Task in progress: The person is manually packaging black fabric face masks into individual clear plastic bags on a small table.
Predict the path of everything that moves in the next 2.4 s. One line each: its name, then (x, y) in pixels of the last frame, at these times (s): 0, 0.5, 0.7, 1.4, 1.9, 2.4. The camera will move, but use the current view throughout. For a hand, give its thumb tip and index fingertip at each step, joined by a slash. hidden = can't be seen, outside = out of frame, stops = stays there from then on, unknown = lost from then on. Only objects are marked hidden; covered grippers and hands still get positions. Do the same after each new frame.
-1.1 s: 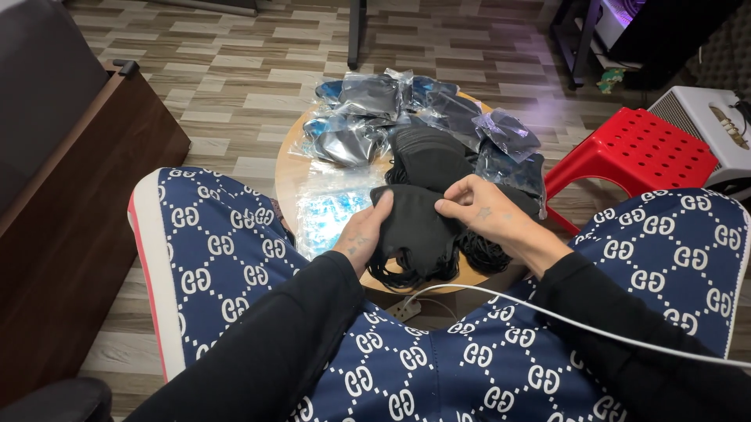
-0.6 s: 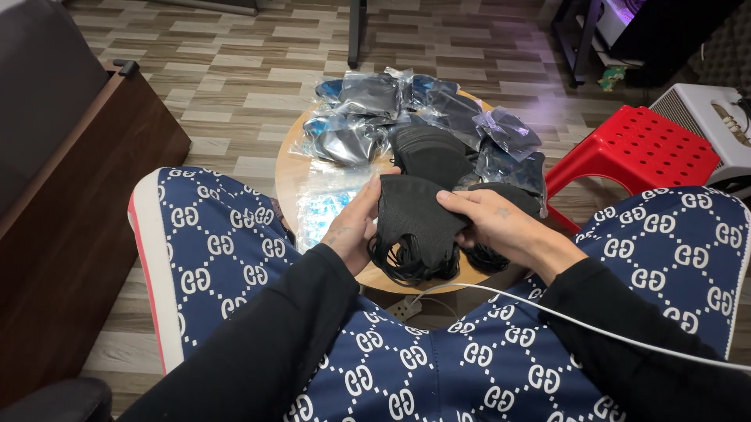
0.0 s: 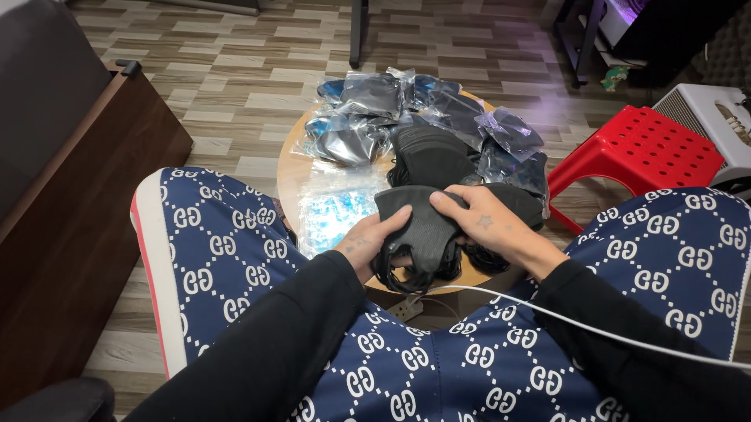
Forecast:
stack of black fabric masks: (417, 231) (398, 230) (398, 232) (399, 228) (403, 233) (410, 233)
single black fabric mask: hidden (494, 215) (494, 215) (504, 204) (425, 215) (414, 222)
left hand: (404, 203)/(406, 213) (384, 213)/(375, 222) (384, 213)/(375, 222) (384, 212)/(378, 219) (390, 204)/(381, 210) (395, 199)/(394, 210)
right hand: (435, 194)/(435, 216) (510, 220)/(516, 217) (511, 223)/(527, 204) (545, 184)/(544, 181) (466, 195)/(457, 201) (451, 214)/(455, 210)

